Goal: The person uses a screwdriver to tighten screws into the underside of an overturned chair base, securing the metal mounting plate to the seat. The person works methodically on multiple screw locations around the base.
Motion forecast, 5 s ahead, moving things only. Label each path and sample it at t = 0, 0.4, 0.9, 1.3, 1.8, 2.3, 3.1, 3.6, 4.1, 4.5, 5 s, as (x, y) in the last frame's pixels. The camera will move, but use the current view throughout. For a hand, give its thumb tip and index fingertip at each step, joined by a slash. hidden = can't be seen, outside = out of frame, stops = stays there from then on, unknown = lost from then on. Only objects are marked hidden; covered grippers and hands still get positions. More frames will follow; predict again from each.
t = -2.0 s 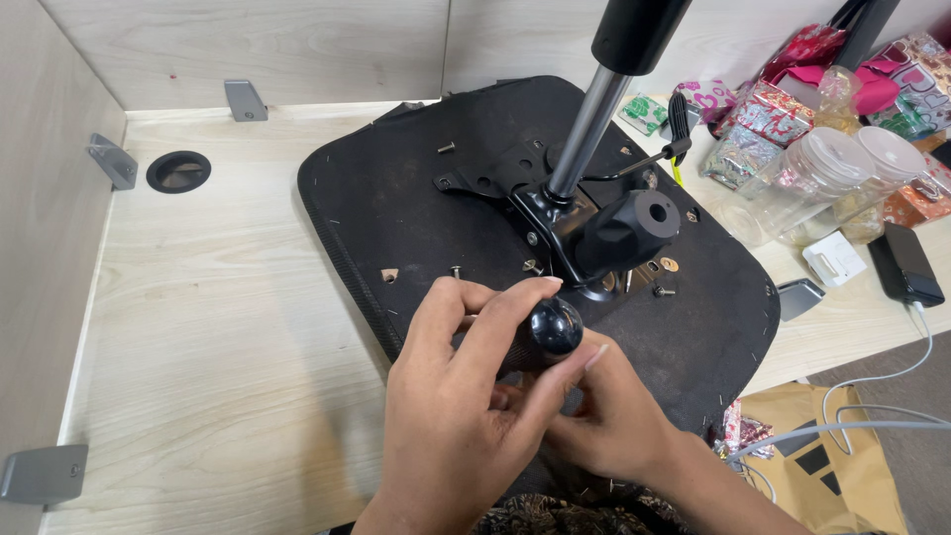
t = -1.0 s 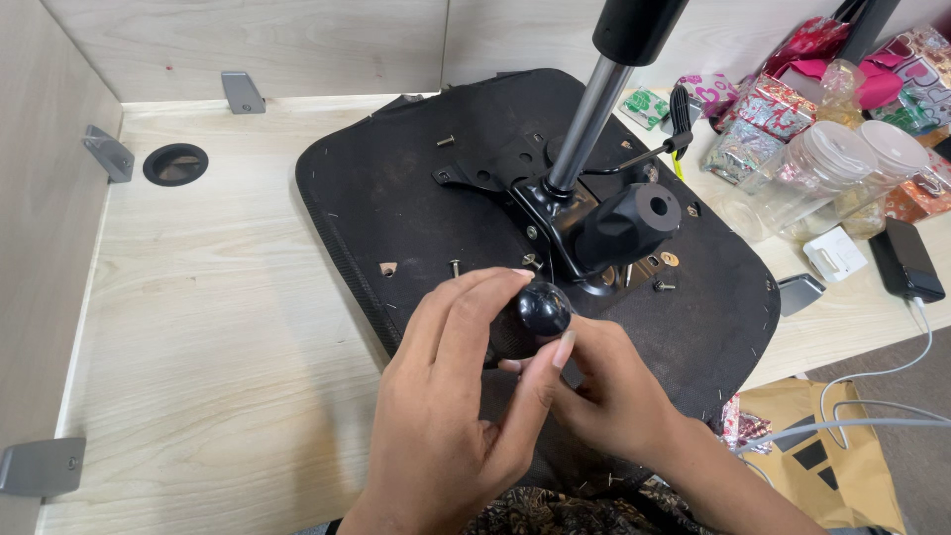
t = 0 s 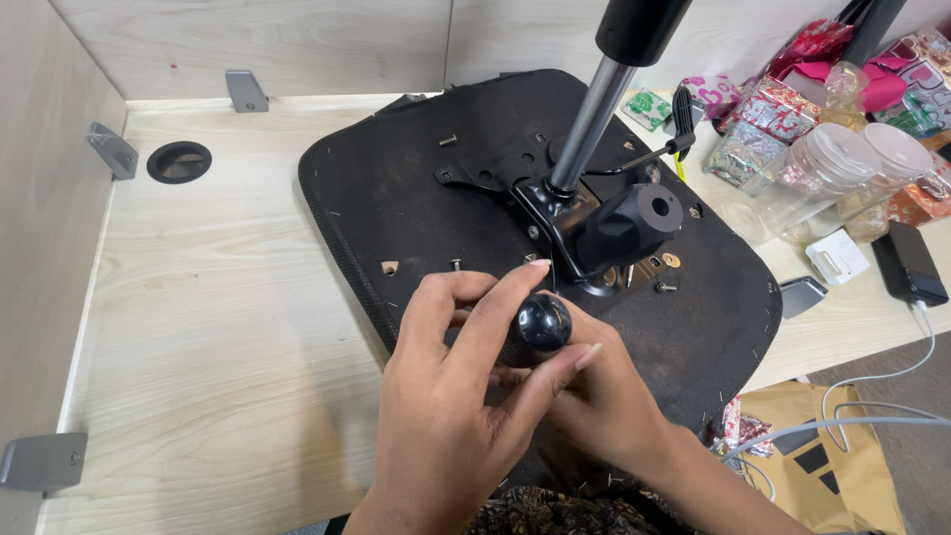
left hand: (582, 349)/(533, 268) (555, 336)/(517, 276) (567, 343)/(513, 271) (582, 366)/(531, 273) (556, 341)/(515, 277) (572, 348)/(512, 262) (560, 340)/(500, 259) (558, 353)/(514, 263) (563, 345)/(513, 260) (586, 370)/(534, 279) (559, 344)/(503, 265)
right hand: (510, 372)/(502, 334) (518, 371)/(499, 334) (507, 374)/(495, 319) (525, 366)/(507, 316) (517, 370)/(505, 342) (499, 379)/(496, 313) (505, 366)/(502, 306) (507, 369)/(498, 323) (501, 386)/(491, 331) (501, 380)/(505, 331) (512, 386)/(495, 338)

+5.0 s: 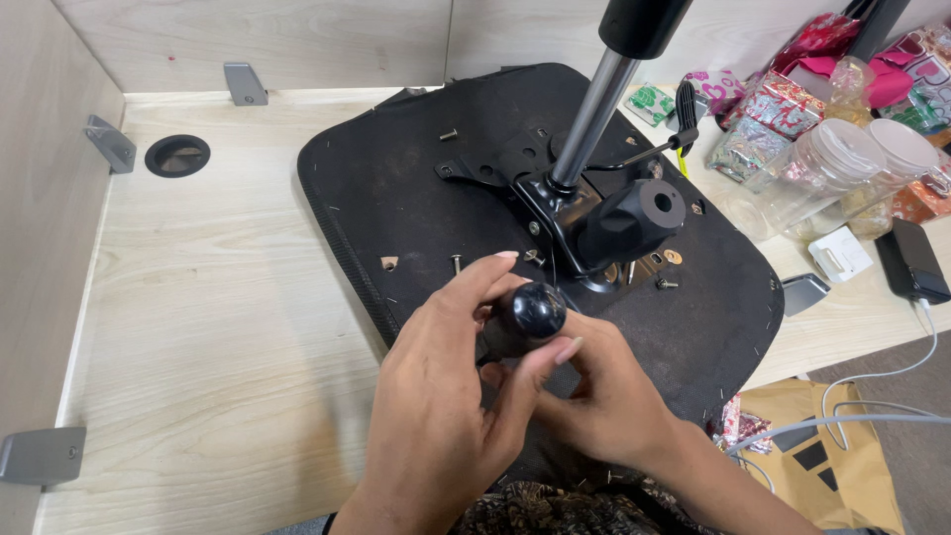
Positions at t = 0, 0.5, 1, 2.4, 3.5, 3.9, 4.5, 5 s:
black-handled screwdriver: (526, 318) (541, 348) (525, 316) (538, 330) (539, 331) (536, 328) (541, 328) (541, 337)
left hand: (561, 342)/(505, 260) (607, 391)/(549, 273) (553, 344)/(518, 274) (582, 357)/(532, 283) (600, 378)/(538, 274) (574, 355)/(515, 282) (578, 357)/(525, 272) (587, 367)/(536, 286)
right hand: (511, 383)/(495, 335) (497, 380)/(496, 305) (509, 372)/(503, 344) (510, 372)/(508, 308) (501, 377)/(498, 331) stops

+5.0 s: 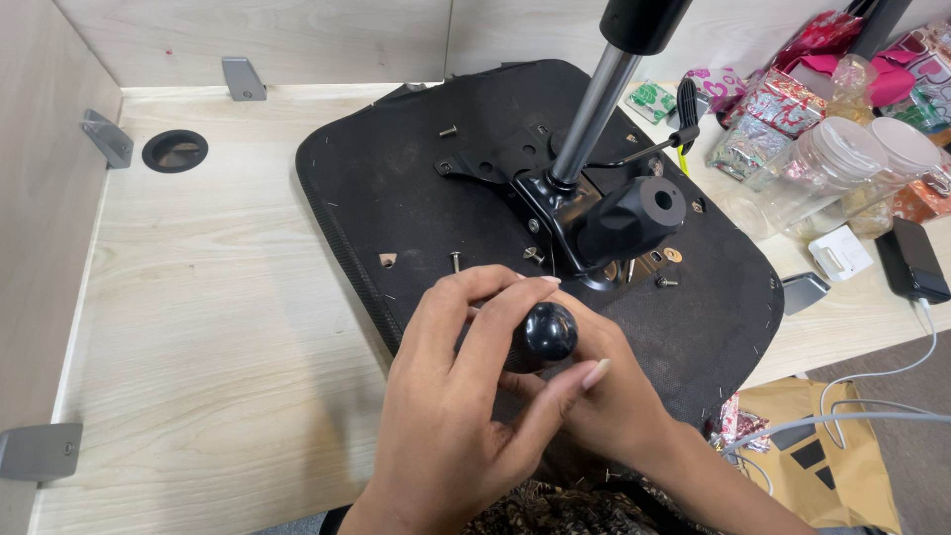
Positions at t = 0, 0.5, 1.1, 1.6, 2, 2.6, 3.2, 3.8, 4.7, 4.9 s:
black-handled screwdriver: (541, 336) (531, 314) (536, 306) (530, 322) (523, 307) (528, 321) (536, 313) (533, 305) (520, 289) (522, 289)
left hand: (588, 367)/(537, 285) (560, 341)/(519, 274) (555, 334)/(517, 260) (582, 354)/(522, 252) (549, 334)/(510, 266) (570, 345)/(521, 258) (593, 363)/(526, 274) (573, 324)/(509, 255) (560, 321)/(511, 244) (554, 309)/(513, 246)
right hand: (504, 375)/(503, 329) (512, 371)/(507, 338) (509, 368)/(503, 334) (520, 363)/(508, 336) (507, 379)/(506, 361) (511, 375)/(500, 340) (508, 364)/(508, 335) (509, 359)/(511, 317) (514, 354)/(496, 327) (514, 351)/(499, 331)

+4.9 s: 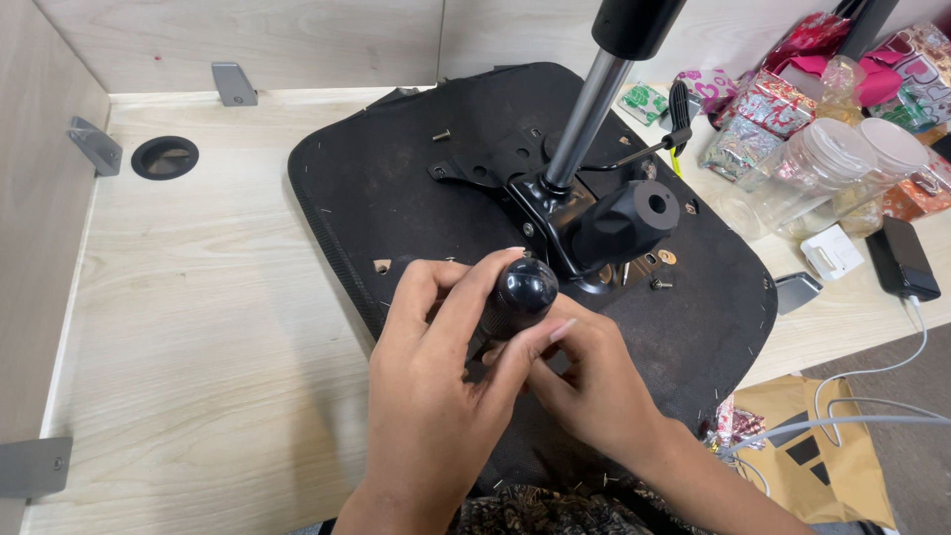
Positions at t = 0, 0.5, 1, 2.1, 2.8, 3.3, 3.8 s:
black-handled screwdriver: (519, 297) (519, 305) (513, 321) (500, 302) (499, 303) (503, 322) (518, 350)
left hand: (551, 319)/(510, 256) (544, 342)/(520, 280) (522, 373)/(532, 304) (560, 275)/(539, 321) (560, 294)/(525, 344) (545, 255)/(549, 320) (558, 311)/(528, 370)
right hand: (512, 358)/(496, 339) (508, 361)/(500, 310) (497, 373)/(477, 342) (510, 368)/(507, 348) (499, 369)/(494, 361) (517, 374)/(523, 371) (513, 385)/(511, 373)

